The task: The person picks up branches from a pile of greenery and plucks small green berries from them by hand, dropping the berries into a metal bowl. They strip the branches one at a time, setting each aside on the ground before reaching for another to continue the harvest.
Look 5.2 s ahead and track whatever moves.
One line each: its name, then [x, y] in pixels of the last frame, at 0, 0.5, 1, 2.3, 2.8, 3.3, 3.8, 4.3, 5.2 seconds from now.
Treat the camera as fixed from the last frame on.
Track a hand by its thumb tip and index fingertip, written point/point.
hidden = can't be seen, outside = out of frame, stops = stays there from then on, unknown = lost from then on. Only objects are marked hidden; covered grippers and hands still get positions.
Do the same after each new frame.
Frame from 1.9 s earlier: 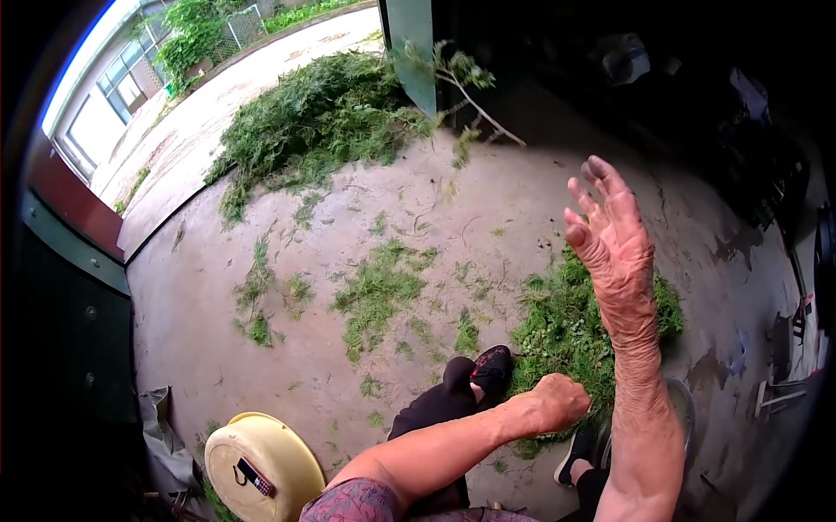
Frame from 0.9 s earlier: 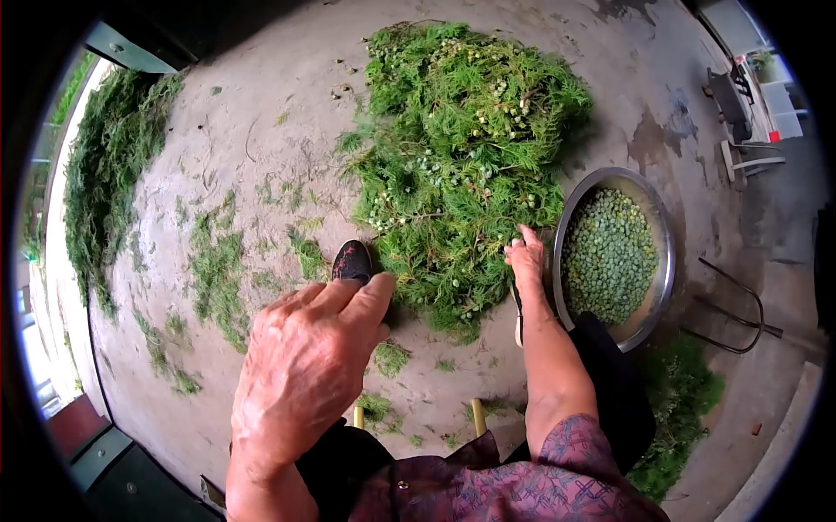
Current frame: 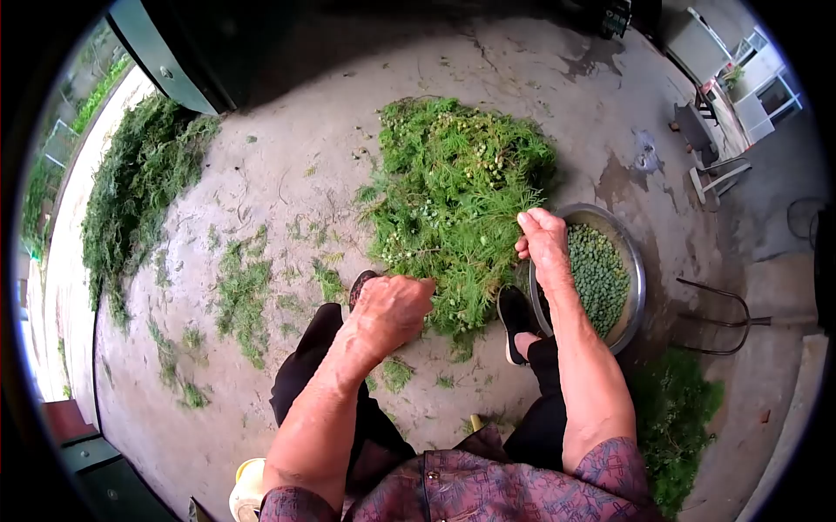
leafy green cypress branch: [473, 238] hidden outside outside [683, 510] [685, 517] [689, 503] [707, 506] [705, 517]
left hand: [426, 306]/[415, 301] [437, 308]/[464, 310] [466, 330]/[476, 320] [550, 422]/[560, 403] [564, 409]/[566, 404] [567, 409]/[570, 403] [584, 411]/[564, 417] [589, 414]/[585, 414] [593, 423]/[580, 426]
right hand: [521, 213]/[519, 225] [624, 251]/[604, 260] outside [579, 424]/[593, 401] [579, 416]/[596, 392] [592, 415]/[587, 393] [635, 394]/[633, 380] [595, 428]/[627, 395] [629, 419]/[623, 401]

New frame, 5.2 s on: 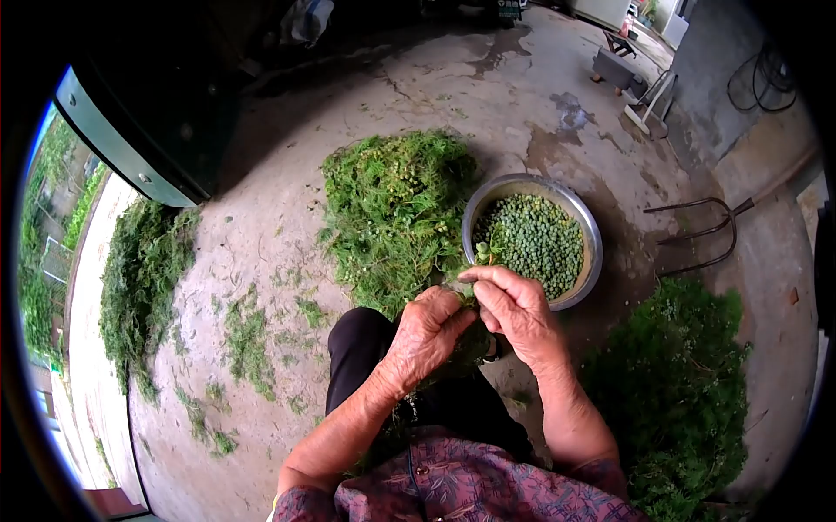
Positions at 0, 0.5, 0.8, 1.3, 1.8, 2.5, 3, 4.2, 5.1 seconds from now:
leafy green cypress branch: [464, 295] [454, 286] [455, 289] [435, 288] [434, 287] [424, 283] [437, 287] [406, 270] [408, 274]
left hand: [472, 316]/[454, 319] [451, 307]/[446, 311] [459, 312]/[453, 312] [412, 291]/[417, 295] [435, 301]/[430, 287] [428, 299]/[426, 301] [436, 309]/[430, 311] [417, 274]/[410, 282] [427, 299]/[415, 299]
right hand: [479, 290]/[469, 278] [492, 270]/[487, 282] [446, 292]/[452, 277] [514, 261]/[506, 267] [463, 276]/[467, 267] [501, 270]/[506, 269] [451, 291]/[451, 293] [414, 249]/[437, 235] [442, 248]/[431, 267]

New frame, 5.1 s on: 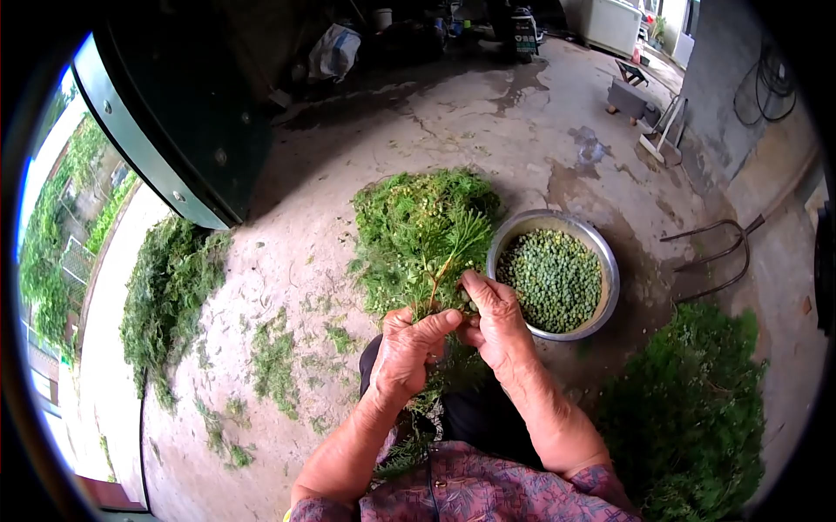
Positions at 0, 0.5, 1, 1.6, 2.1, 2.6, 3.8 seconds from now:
leafy green cypress branch: [441, 295] [443, 297] [448, 296] [451, 289] [461, 283] [481, 306] [484, 320]
left hand: [457, 315]/[447, 316] [464, 317]/[460, 320] [469, 315]/[463, 319] [450, 285]/[450, 296] [471, 298]/[471, 308] [484, 312]/[486, 323] [477, 326]/[479, 321]
right hand: [470, 274]/[460, 290] [475, 284]/[474, 298] [504, 278]/[495, 292] [559, 238]/[551, 231] [478, 285]/[490, 257] [564, 249]/[553, 253] [547, 258]/[544, 244]

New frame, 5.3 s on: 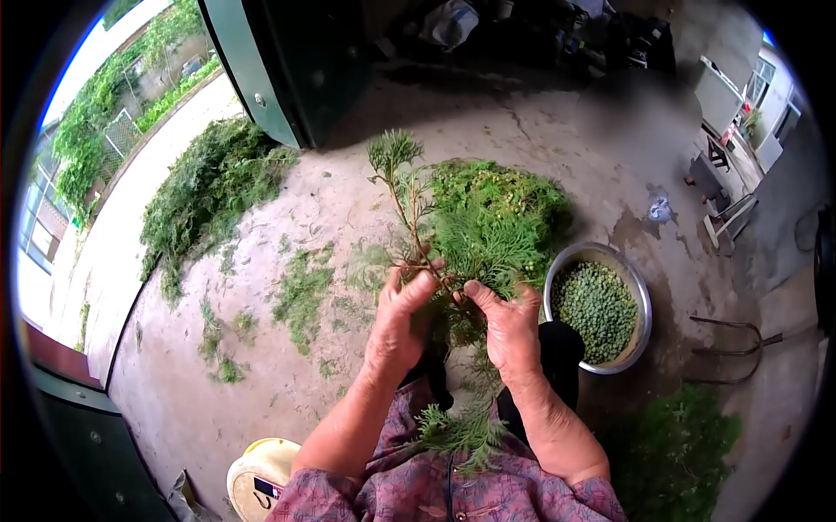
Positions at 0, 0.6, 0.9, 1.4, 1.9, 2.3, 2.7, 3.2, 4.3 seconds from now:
leafy green cypress branch: [451, 281] [459, 297] [459, 299] [449, 299] [442, 299] [451, 303] [439, 301] [431, 292] [449, 324]
left hand: [426, 273]/[432, 251] [454, 301]/[448, 305] [448, 299]/[433, 301] [480, 324]/[462, 302] [453, 309]/[454, 309] [468, 321]/[470, 314] [443, 300]/[431, 308] [368, 249]/[383, 249] [466, 297]/[465, 291]
right hand: [465, 288]/[481, 263] [522, 275]/[516, 269] [499, 305]/[501, 287] [488, 298]/[498, 294] [539, 279]/[543, 269] [473, 309]/[478, 295] [559, 290]/[556, 289] [569, 294]/[554, 292] [466, 324]/[460, 325]

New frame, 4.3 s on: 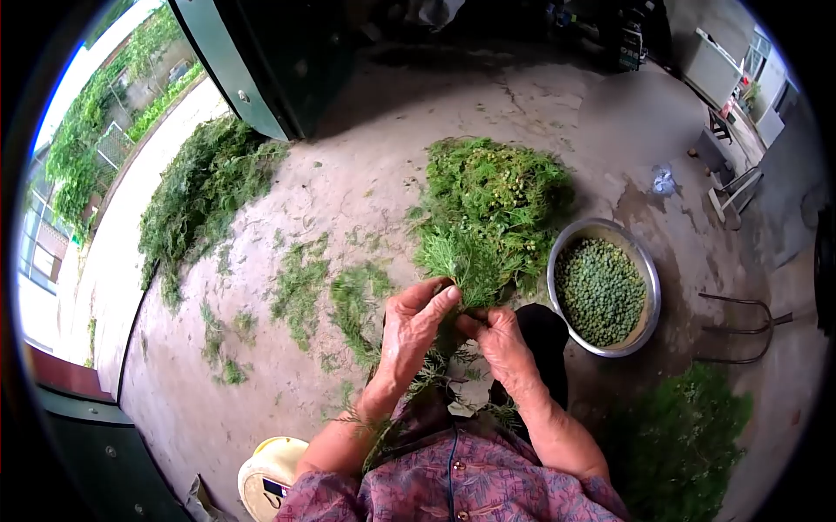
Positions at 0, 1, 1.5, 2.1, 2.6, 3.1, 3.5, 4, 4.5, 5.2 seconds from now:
leafy green cypress branch: [438, 320] [416, 354] [411, 351] [427, 271] [456, 266] [457, 280] [462, 293] [472, 292] [486, 297] [505, 308]
left hand: [453, 291]/[454, 283] [497, 309]/[494, 313] [473, 283]/[476, 289] [331, 295]/[332, 284] [467, 294]/[451, 276] [452, 291]/[449, 290] [457, 313]/[454, 303] [481, 312]/[478, 305] [487, 332]/[483, 331] [504, 330]/[506, 317]
right hand: [457, 319]/[451, 319] [624, 269]/[606, 267] [448, 397]/[448, 382] [470, 320]/[478, 323] [474, 343]/[478, 338] [532, 341]/[530, 334] [517, 324]/[515, 308] [495, 339]/[495, 322] [493, 326]/[497, 306] [576, 298]/[572, 291]

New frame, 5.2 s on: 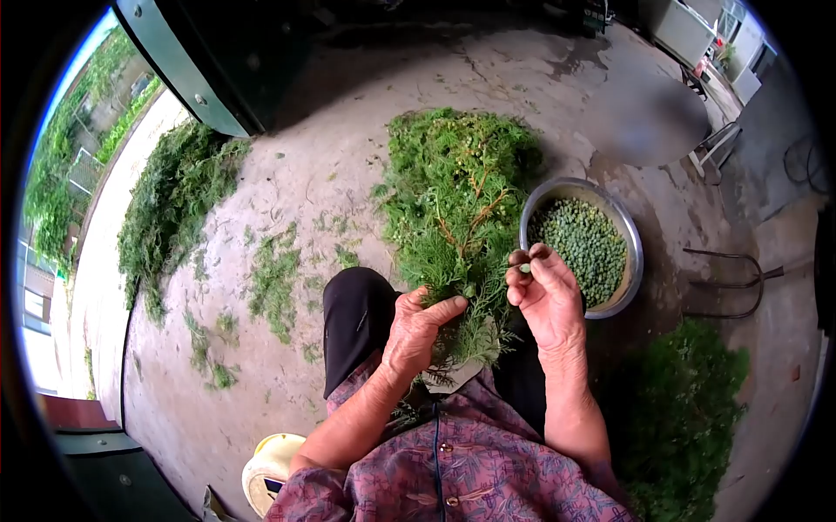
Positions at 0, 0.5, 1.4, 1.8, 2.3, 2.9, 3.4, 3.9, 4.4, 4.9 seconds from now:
leafy green cypress branch: [461, 277] [455, 269] [432, 248] [438, 241] [414, 254] [416, 257] [430, 258] [406, 265] [463, 263] [317, 209]
left hand: [463, 300]/[464, 286] [458, 308]/[464, 293] [411, 244]/[421, 246] [459, 265]/[473, 265] [382, 240]/[400, 233] [377, 237]/[396, 233] [447, 278]/[451, 273] [432, 266]/[438, 270] [299, 214]/[292, 226] [371, 290]/[375, 288]
right hand: [538, 259]/[533, 252] [467, 307]/[478, 284] [609, 247]/[603, 240] [453, 303]/[450, 285] [516, 315]/[502, 317] [505, 335]/[486, 326] [455, 308]/[468, 312] [458, 343]/[459, 317] [479, 288]/[491, 283] [323, 200]/[334, 190]

